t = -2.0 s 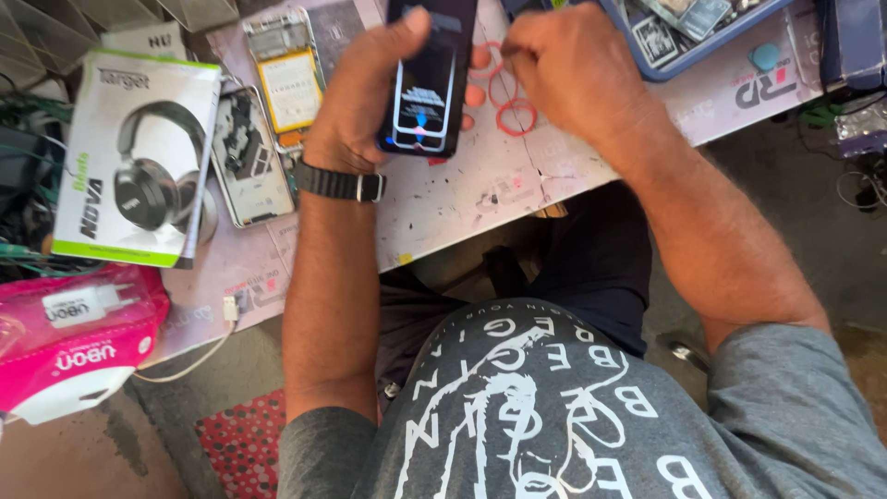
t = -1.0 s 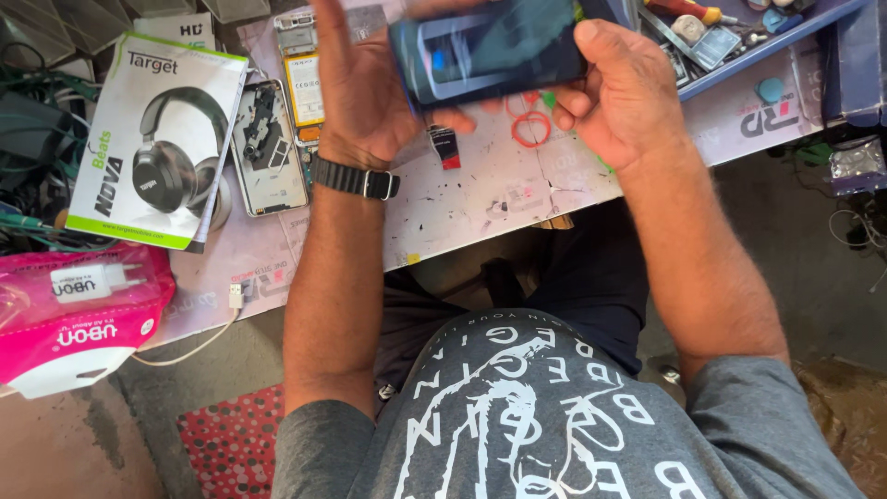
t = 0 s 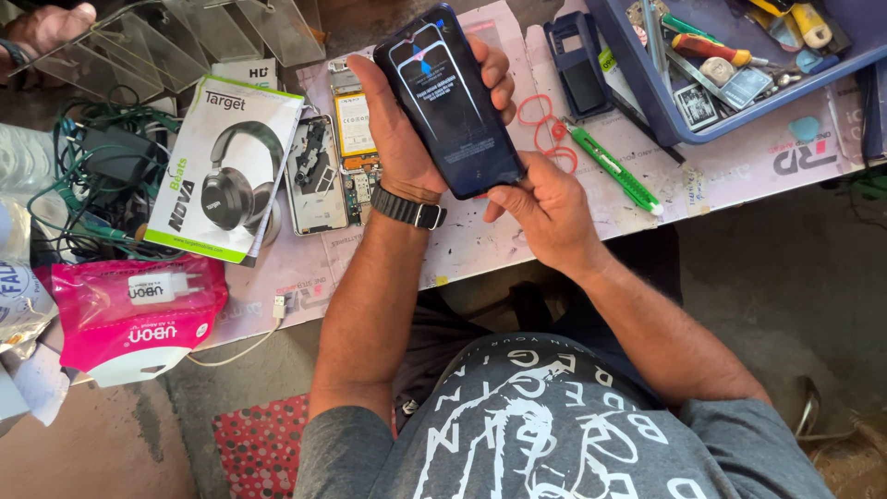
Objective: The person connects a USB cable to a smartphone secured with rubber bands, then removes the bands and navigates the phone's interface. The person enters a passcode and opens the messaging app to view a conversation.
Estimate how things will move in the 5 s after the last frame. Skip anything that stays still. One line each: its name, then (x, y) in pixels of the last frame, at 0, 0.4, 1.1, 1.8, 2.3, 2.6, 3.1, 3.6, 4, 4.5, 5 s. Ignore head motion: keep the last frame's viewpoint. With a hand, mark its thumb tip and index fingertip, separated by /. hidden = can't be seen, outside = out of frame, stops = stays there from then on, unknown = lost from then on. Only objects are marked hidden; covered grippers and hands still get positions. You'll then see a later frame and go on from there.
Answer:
blue smartphone with cracked screen: (450, 101) (456, 101) (458, 105) (458, 115) (473, 133) (477, 191) (449, 329) (435, 337) (435, 341) (426, 333) (424, 329)
left hand: (337, 61)/(479, 66) (343, 61)/(487, 63) (360, 54)/(475, 67) (365, 64)/(452, 65) (378, 75)/(467, 84) (369, 147)/(491, 154) (354, 314)/(449, 306) (342, 337)/(441, 320) (343, 330)/(439, 315) (339, 337)/(431, 310) (336, 341)/(428, 305)
right hand: (495, 191)/(495, 177) (500, 191)/(502, 172) (503, 188)/(526, 152) (526, 173)/(527, 141) (545, 189)/(546, 145) (570, 254)/(559, 219) (542, 363)/(518, 341) (521, 360)/(504, 334) (520, 369)/(502, 336) (502, 367)/(496, 338) (500, 375)/(494, 346)

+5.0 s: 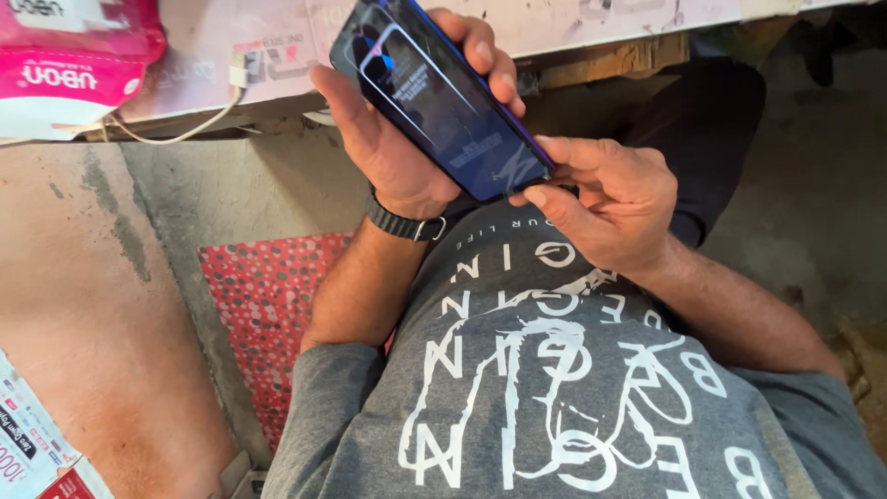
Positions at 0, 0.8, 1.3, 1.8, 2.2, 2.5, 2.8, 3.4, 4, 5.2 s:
blue smartphone with cracked screen: (443, 94) (444, 94) (440, 121) (451, 141) (436, 163) (430, 146) (431, 124) (446, 98) (477, 63) (498, 39)
left hand: (307, 82)/(457, 53) (311, 85)/(456, 52) (316, 93)/(453, 87) (358, 103)/(424, 100) (359, 127)/(413, 124) (355, 127)/(418, 119) (311, 110)/(431, 91) (313, 89)/(462, 60) (363, 9)/outside outside
right hand: (535, 189)/(539, 142) (530, 193)/(529, 147) (506, 218)/(523, 178) (517, 211)/(523, 181) (503, 218)/(498, 197) (501, 206)/(510, 178) (517, 184)/(511, 153) (533, 163)/(520, 136) (539, 193)/(591, 127) (516, 203)/(568, 122)

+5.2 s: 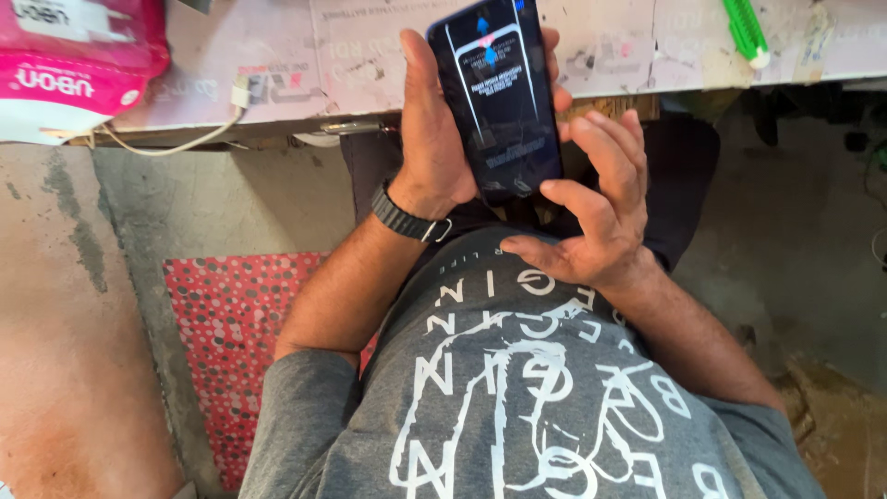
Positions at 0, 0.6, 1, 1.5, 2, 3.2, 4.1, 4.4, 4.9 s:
blue smartphone with cracked screen: (495, 94) (509, 133) (515, 139) (519, 145) (497, 108) (505, 103) (499, 98) (494, 95) (496, 91)
left hand: (394, 35)/(543, 43) (416, 61)/(554, 67) (426, 66)/(561, 88) (431, 74)/(566, 90) (395, 37)/(539, 53) (404, 37)/(536, 41) (396, 38)/(534, 38) (391, 32)/(538, 33) (390, 31)/(539, 30)
right hand: (499, 245)/(553, 176) (612, 108)/(615, 40) (579, 65)/(563, 39) (582, 60)/(563, 56) (573, 144)/(607, 77) (492, 240)/(529, 156) (482, 229)/(514, 130) (494, 238)/(552, 147) (506, 200)/(568, 141)

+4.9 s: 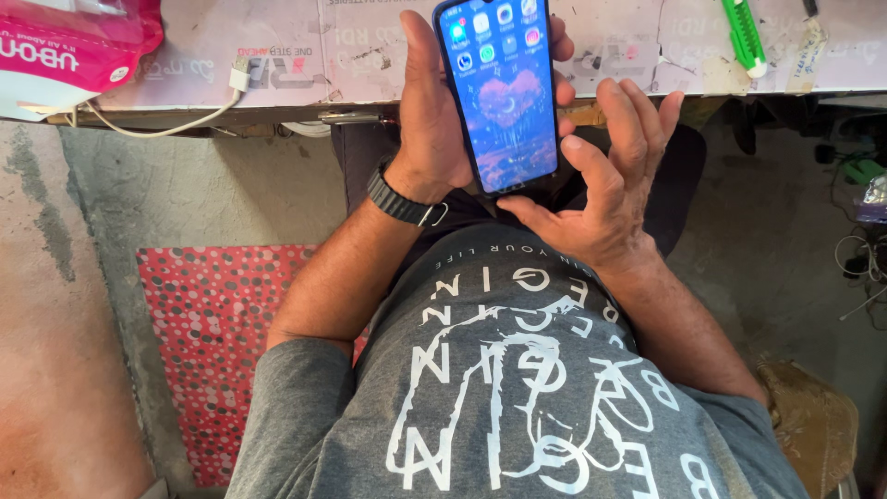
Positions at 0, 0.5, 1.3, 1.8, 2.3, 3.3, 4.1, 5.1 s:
blue smartphone with cracked screen: (499, 90) (510, 105) (519, 111) (484, 87) (506, 88) (478, 77) (481, 64) (483, 78)
left hand: (395, 26)/(544, 32) (413, 66)/(555, 51) (425, 78)/(562, 59) (380, 40)/(522, 27) (410, 71)/(544, 50) (374, 47)/(519, 12) (377, 39)/outside (386, 58)/(526, 18)
right hand: (503, 201)/(569, 143) (494, 216)/(558, 134) (484, 211)/(525, 107) (484, 244)/(516, 168) (470, 219)/(492, 91) (470, 226)/(500, 148) (467, 205)/(505, 129) (479, 213)/(524, 135)

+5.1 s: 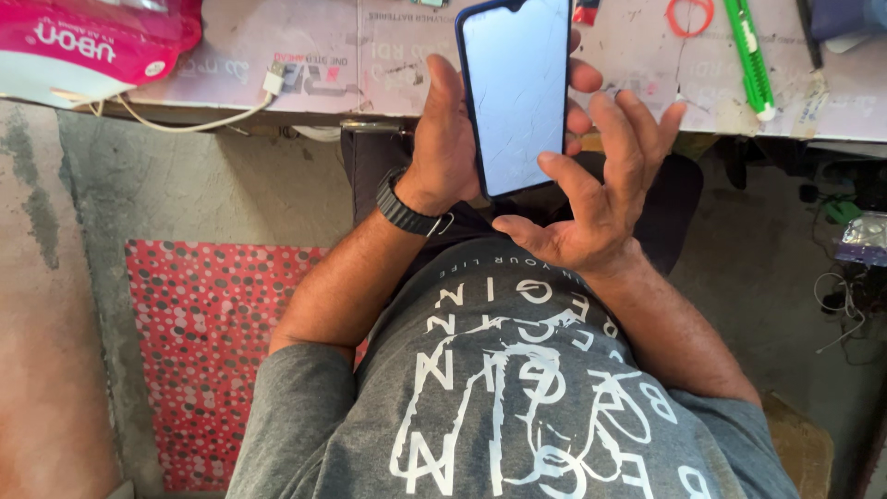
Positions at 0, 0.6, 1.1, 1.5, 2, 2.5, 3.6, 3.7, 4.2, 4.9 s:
blue smartphone with cracked screen: (516, 97) (523, 119) (518, 120) (527, 127) (528, 122) (513, 121) (513, 114) (512, 110) (511, 105) (511, 123)
left hand: (425, 72)/(560, 43) (436, 69)/(568, 61) (428, 66)/(560, 82) (439, 87)/(572, 73) (440, 92)/(557, 66) (415, 84)/(559, 76) (421, 75)/(557, 58) (424, 78)/(559, 52) (427, 77)/(558, 50) (417, 65)/(550, 96)
right hand: (498, 226)/(548, 153) (501, 210)/(555, 161) (495, 256)/(530, 190) (494, 261)/(526, 173) (476, 259)/(495, 162) (514, 248)/(559, 171) (508, 246)/(561, 183) (513, 242)/(575, 177) (512, 240)/(568, 174) (510, 230)/(555, 178)

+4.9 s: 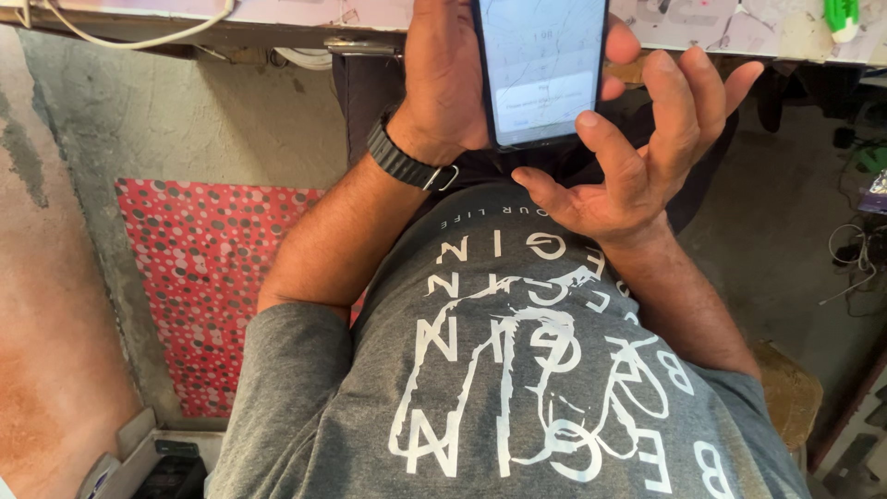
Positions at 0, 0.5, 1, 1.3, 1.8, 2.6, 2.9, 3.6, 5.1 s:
left hand: outside/(591, 12) outside/(590, 12) outside/(591, 18) outside/(596, 13) outside/(604, 10) outside stops
right hand: (525, 179)/(584, 118) (521, 189)/(578, 130) (516, 196)/(572, 135) (519, 202)/(562, 144) (524, 195)/(571, 141) (527, 192)/(576, 135) (525, 192)/(571, 133) (528, 193)/(569, 132) (523, 189)/(572, 124)

